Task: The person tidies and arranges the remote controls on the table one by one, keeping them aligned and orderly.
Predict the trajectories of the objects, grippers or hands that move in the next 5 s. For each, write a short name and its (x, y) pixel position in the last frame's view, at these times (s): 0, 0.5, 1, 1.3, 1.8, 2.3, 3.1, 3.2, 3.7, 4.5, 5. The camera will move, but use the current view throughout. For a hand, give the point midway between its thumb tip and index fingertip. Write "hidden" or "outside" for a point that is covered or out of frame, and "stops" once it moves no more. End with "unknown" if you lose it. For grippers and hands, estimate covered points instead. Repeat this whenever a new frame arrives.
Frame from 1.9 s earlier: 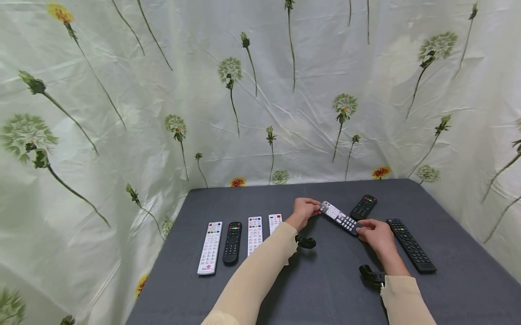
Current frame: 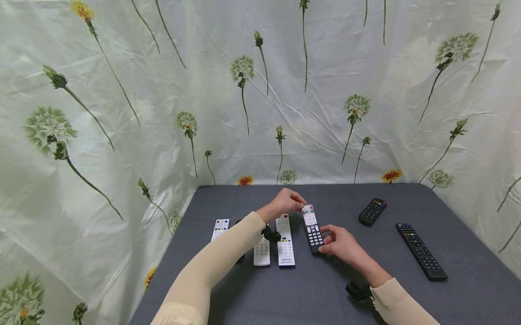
black remote with white buttons: (313, 229) (305, 234) (304, 235) (304, 236) (301, 236) (302, 237) (304, 232) stops
left hand: (303, 206) (299, 210) (297, 212) (297, 212) (297, 213) (298, 216) (300, 210) (303, 206) (332, 203) (358, 207) (357, 208)
right hand: (318, 242) (309, 246) (307, 246) (308, 245) (307, 245) (308, 245) (311, 240) (315, 235) (357, 210) (378, 215) (377, 219)

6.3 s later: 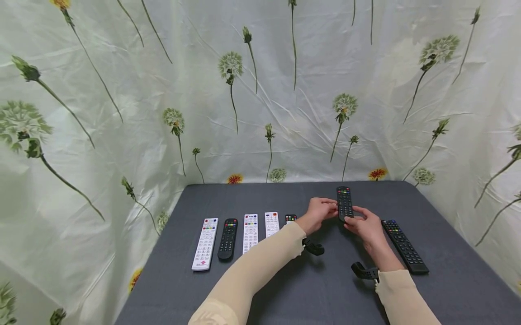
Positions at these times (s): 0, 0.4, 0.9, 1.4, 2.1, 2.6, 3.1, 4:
short black remote: (345, 205) (332, 205) (318, 212) (313, 220) (313, 228) stops
left hand: (337, 205) (322, 195) (310, 191) (305, 198) (306, 206) (305, 208) stops
right hand: (349, 213) (336, 215) (322, 223) (317, 231) (317, 239) stops

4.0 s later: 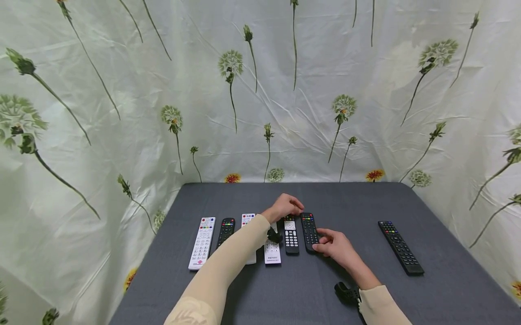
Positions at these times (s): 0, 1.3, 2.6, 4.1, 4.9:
long black remote: (401, 246) (401, 246) (401, 246) (398, 247) (381, 234)
left hand: (301, 211) (310, 203) (384, 240) (394, 263) (377, 251)
right hand: (313, 240) (330, 229) (413, 246) (405, 258) (386, 246)

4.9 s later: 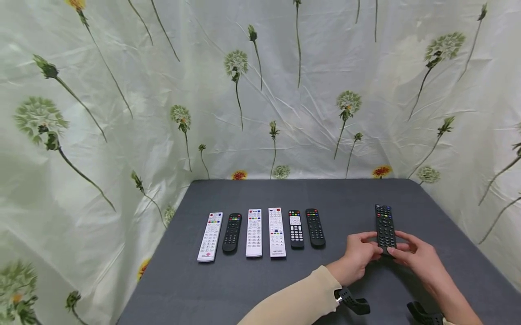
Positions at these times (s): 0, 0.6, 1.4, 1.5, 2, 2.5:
long black remote: (386, 229) (358, 222) (340, 225) (340, 226) stops
left hand: (381, 245) (356, 239) (340, 243) stops
right hand: (391, 241) (363, 234) (347, 235) (346, 235) stops

